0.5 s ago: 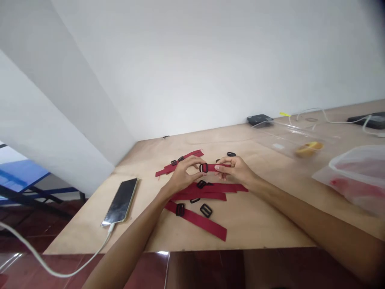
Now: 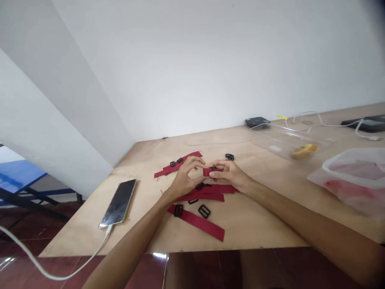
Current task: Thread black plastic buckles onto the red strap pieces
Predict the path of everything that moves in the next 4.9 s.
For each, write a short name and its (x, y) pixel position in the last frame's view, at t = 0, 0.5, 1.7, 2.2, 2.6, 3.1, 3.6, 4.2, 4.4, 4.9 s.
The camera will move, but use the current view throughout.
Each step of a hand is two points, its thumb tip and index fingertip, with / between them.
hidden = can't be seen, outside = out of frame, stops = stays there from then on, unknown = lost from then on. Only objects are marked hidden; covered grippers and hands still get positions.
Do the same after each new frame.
red strap piece: (208, 172) (204, 174) (204, 171) (190, 169) (187, 165) (188, 165) (191, 166) (202, 169) (201, 170) (204, 173)
black loop buckle: hidden hidden (214, 168) (229, 156) hidden hidden hidden hidden hidden hidden
left hand: (207, 176)/(207, 170) (210, 179)/(212, 171) (209, 175)/(206, 173) (184, 170)/(178, 175) (174, 168)/(176, 168) (177, 168)/(179, 170) (184, 170)/(183, 170) (193, 172)/(193, 172) (194, 173)/(193, 172) (197, 176)/(195, 176)
right hand: (210, 175)/(209, 168) (209, 175)/(209, 172) (213, 166)/(215, 164) (226, 156)/(230, 155) (227, 158)/(225, 157) (218, 166)/(218, 169) (220, 168)/(217, 165) (221, 168)/(221, 170) (221, 170)/(221, 168) (214, 171)/(219, 168)

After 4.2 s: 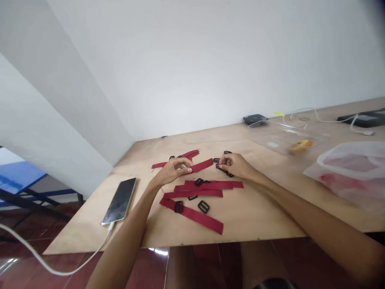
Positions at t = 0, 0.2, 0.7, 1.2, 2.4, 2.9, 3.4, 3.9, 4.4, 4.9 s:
red strap piece: (200, 166) (199, 167) (203, 170) (204, 172) (205, 164) (205, 164) (206, 162) (206, 161) (204, 161) (205, 164)
black slider buckle: hidden hidden hidden hidden (188, 172) (193, 175) (191, 172) (190, 172) (192, 162) (194, 163)
black loop buckle: (220, 166) (220, 166) (215, 163) (208, 172) (224, 164) stops
left hand: (192, 170)/(192, 170) (193, 170)/(192, 170) (195, 173)/(194, 173) (205, 175)/(205, 170) (184, 171)/(189, 171) (193, 178)/(195, 171) (192, 171)/(192, 169) (192, 175)/(193, 172) (193, 162)/(195, 158) (194, 164)/(196, 158)
right hand: (219, 165)/(219, 167) (219, 167)/(219, 165) (212, 168)/(218, 165) (202, 178)/(210, 176) (216, 166)/(216, 165) (216, 166)/(216, 165) (215, 165)/(216, 162) (216, 165)/(216, 162) (214, 164)/(215, 161) (213, 166)/(211, 164)

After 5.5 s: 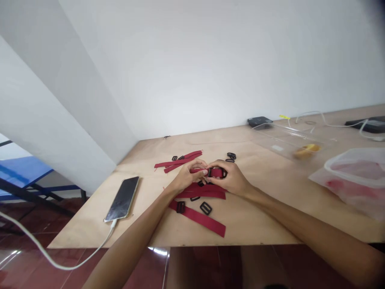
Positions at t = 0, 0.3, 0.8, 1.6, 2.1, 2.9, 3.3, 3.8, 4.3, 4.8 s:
red strap piece: (214, 172) (199, 167) (205, 173) (204, 171) (199, 168) stops
red strap piece: (204, 185) (204, 185) (204, 185) (204, 185) (204, 185) (204, 185) (203, 184) (210, 170) stops
black slider buckle: (209, 172) (213, 165) (212, 169) (208, 170) (191, 166) hidden hidden hidden hidden hidden
black slider buckle: (202, 183) (202, 183) (202, 183) (202, 183) (202, 183) (199, 177) (197, 176) hidden hidden hidden
black loop buckle: hidden hidden hidden hidden hidden (225, 169) (225, 165) (224, 163) (218, 164) (221, 165)
left hand: (208, 171)/(206, 168) (189, 166)/(196, 165) (205, 171)/(202, 176) (212, 176)/(209, 167) (197, 170)/(196, 165) (201, 176)/(204, 178) (201, 175)/(202, 176) (203, 173)/(202, 175) (204, 174)/(203, 172) (205, 177)/(204, 165)
right hand: (209, 176)/(207, 168) (212, 171)/(209, 162) (211, 178)/(208, 167) (209, 170)/(209, 169) (224, 156)/(224, 156) (226, 171)/(222, 169) (226, 168)/(225, 166) (220, 164)/(225, 162) (216, 167)/(221, 165) (213, 169)/(223, 166)

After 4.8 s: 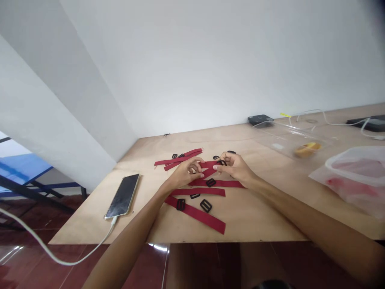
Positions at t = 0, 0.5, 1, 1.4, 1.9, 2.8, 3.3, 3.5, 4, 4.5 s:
red strap piece: (208, 168) (209, 166) (208, 166) (212, 160) (209, 158) (213, 167) (200, 166) (201, 165) (205, 172) (209, 167)
black slider buckle: hidden hidden (197, 175) (197, 174) (195, 159) (206, 167) (215, 163) (215, 162) (212, 168) hidden
black loop buckle: (221, 163) (226, 158) (224, 164) (232, 159) (230, 160) (224, 167) hidden hidden hidden hidden
left hand: (205, 175)/(205, 163) (203, 173)/(202, 164) (201, 166)/(200, 165) (198, 175)/(201, 173) (196, 162)/(197, 160) (205, 169)/(205, 164) (193, 165)/(198, 165) (193, 172)/(200, 161) (205, 171)/(202, 177) (209, 167)/(203, 171)
right hand: (214, 167)/(224, 164) (217, 159)/(219, 158) (213, 169)/(213, 165) (219, 161)/(222, 159) (218, 160)/(218, 158) (214, 168)/(209, 165) (213, 169)/(211, 162) (215, 167)/(212, 159) (212, 178)/(209, 167) (205, 175)/(209, 171)

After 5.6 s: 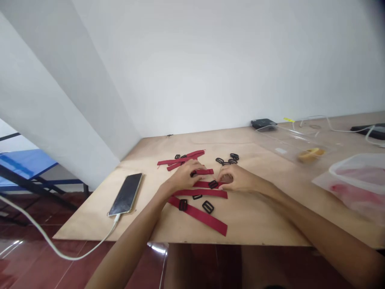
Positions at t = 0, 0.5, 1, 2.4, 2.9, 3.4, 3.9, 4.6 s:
red strap piece: (207, 185) (225, 183) (223, 163) (214, 168) (216, 174) (199, 164) (206, 169) (209, 170)
black slider buckle: (213, 184) (205, 172) (199, 164) (195, 181) stops
black loop buckle: hidden hidden hidden hidden hidden (227, 164) (226, 168) (215, 167)
left hand: (204, 176)/(208, 172) (206, 173)/(205, 174) (200, 164)/(199, 164) (197, 173)/(199, 173) (210, 171)/(212, 168) (200, 163)/(201, 162) (204, 168)/(205, 166) (209, 171)/(209, 166)
right hand: (221, 186)/(219, 185) (222, 183)/(219, 179) (225, 160)/(224, 153) (220, 170)/(220, 167) (222, 162)/(224, 155) (232, 167)/(228, 164) (224, 171)/(228, 169) (213, 172)/(219, 171)

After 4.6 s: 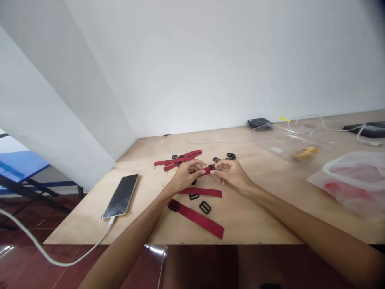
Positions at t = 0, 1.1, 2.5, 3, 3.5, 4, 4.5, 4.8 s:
red strap piece: (206, 170) (206, 169) (208, 164) (208, 167) (211, 172) (198, 162) (205, 173) (206, 172)
black slider buckle: (193, 182) (193, 182) (197, 164) (199, 165) (206, 171) (215, 162) (211, 169) (212, 169)
black loop buckle: (212, 167) (222, 168) (228, 167) (227, 168) (223, 172) hidden hidden hidden
left hand: (206, 171)/(206, 166) (201, 166)/(198, 167) (198, 163)/(200, 159) (200, 166)/(201, 162) (207, 172)/(208, 169) (187, 159)/(197, 160) (205, 171)/(203, 178) (205, 170)/(203, 177)
right hand: (210, 172)/(216, 170) (212, 170)/(211, 167) (216, 166)/(213, 164) (214, 168)/(211, 168) (209, 177)/(205, 167) (213, 167)/(211, 160) (210, 177)/(208, 167) (210, 176)/(209, 167)

